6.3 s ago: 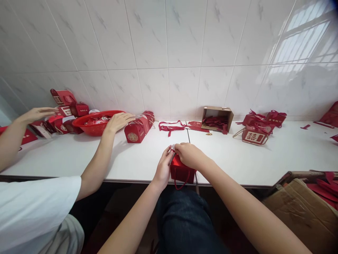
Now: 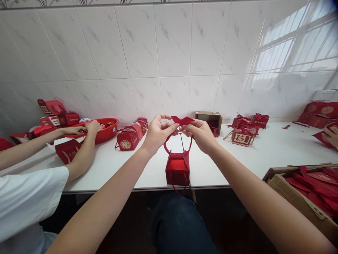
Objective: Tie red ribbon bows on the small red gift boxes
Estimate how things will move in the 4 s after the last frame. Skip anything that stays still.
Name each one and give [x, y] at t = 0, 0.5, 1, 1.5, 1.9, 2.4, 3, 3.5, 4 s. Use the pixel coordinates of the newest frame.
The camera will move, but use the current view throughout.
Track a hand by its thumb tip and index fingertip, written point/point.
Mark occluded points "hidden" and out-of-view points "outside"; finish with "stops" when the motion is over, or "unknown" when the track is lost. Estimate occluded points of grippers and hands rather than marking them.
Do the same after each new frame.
red satin bow ribbon: [178, 126] [172, 143] [171, 138] [175, 160] [174, 160] stops
left hand: [180, 124]/[173, 119] [172, 136]/[173, 130] [167, 139]/[168, 130] [137, 160]/[139, 155] [161, 159]/[160, 160] [168, 160]/[164, 162] [161, 160]/[159, 162] [171, 158]/[175, 161] [170, 163]/[178, 158]
right hand: [182, 125]/[181, 125] [180, 142]/[172, 143] [182, 143]/[176, 138] [216, 157]/[216, 158] [195, 157]/[193, 157] [184, 159]/[186, 166] [190, 163]/[196, 165] [176, 159]/[178, 165] [174, 163]/[174, 166]

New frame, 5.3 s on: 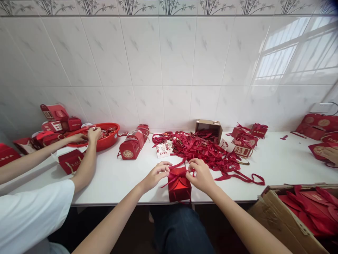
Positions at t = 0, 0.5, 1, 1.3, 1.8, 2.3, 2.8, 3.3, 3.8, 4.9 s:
small red gift box with cord handle: [179, 186] [179, 186] [188, 179] [263, 152] [302, 164] stops
red satin bow ribbon: [178, 172] [177, 177] [187, 164] [269, 145] [300, 151] stops
left hand: [168, 172]/[168, 177] [163, 175]/[162, 178] [167, 173]/[165, 163] [163, 178]/[159, 168] [168, 159]/[167, 157] [171, 163]/[170, 164] [171, 166]/[170, 166] [171, 165]/[170, 165] [171, 163]/[169, 164] [171, 161]/[168, 163]
right hand: [190, 172]/[190, 174] [194, 177]/[194, 179] [194, 183]/[195, 160] [247, 146]/[278, 151] [194, 140]/[197, 133] [162, 134]/[163, 133] [164, 137]/[164, 137] [160, 139]/[161, 141] [161, 137]/[163, 136] unknown

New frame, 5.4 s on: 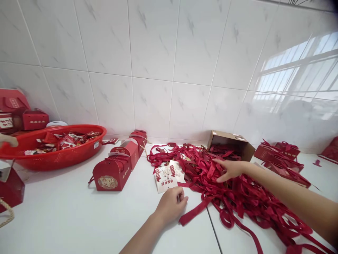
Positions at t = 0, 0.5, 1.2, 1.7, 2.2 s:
bunch of loose red ribbons: [227, 182] [219, 168] [205, 143] [201, 101] [201, 165]
left hand: [185, 198]/[180, 202] [186, 195]/[179, 199] [189, 175]/[175, 165] unknown

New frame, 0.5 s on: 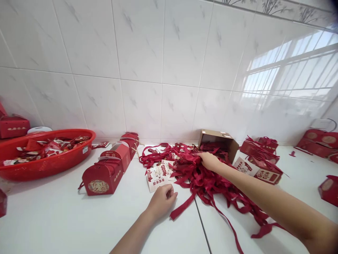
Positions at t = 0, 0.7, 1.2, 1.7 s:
bunch of loose red ribbons: [210, 165] [207, 142] [206, 95] [213, 169]
left hand: [176, 193]/[170, 198] [178, 174]/[165, 166] unknown

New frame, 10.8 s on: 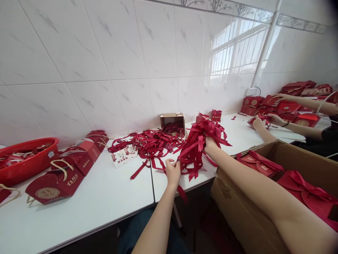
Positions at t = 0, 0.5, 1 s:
left hand: [179, 159]/[175, 160] [163, 157]/[162, 163] [168, 142]/[164, 142]

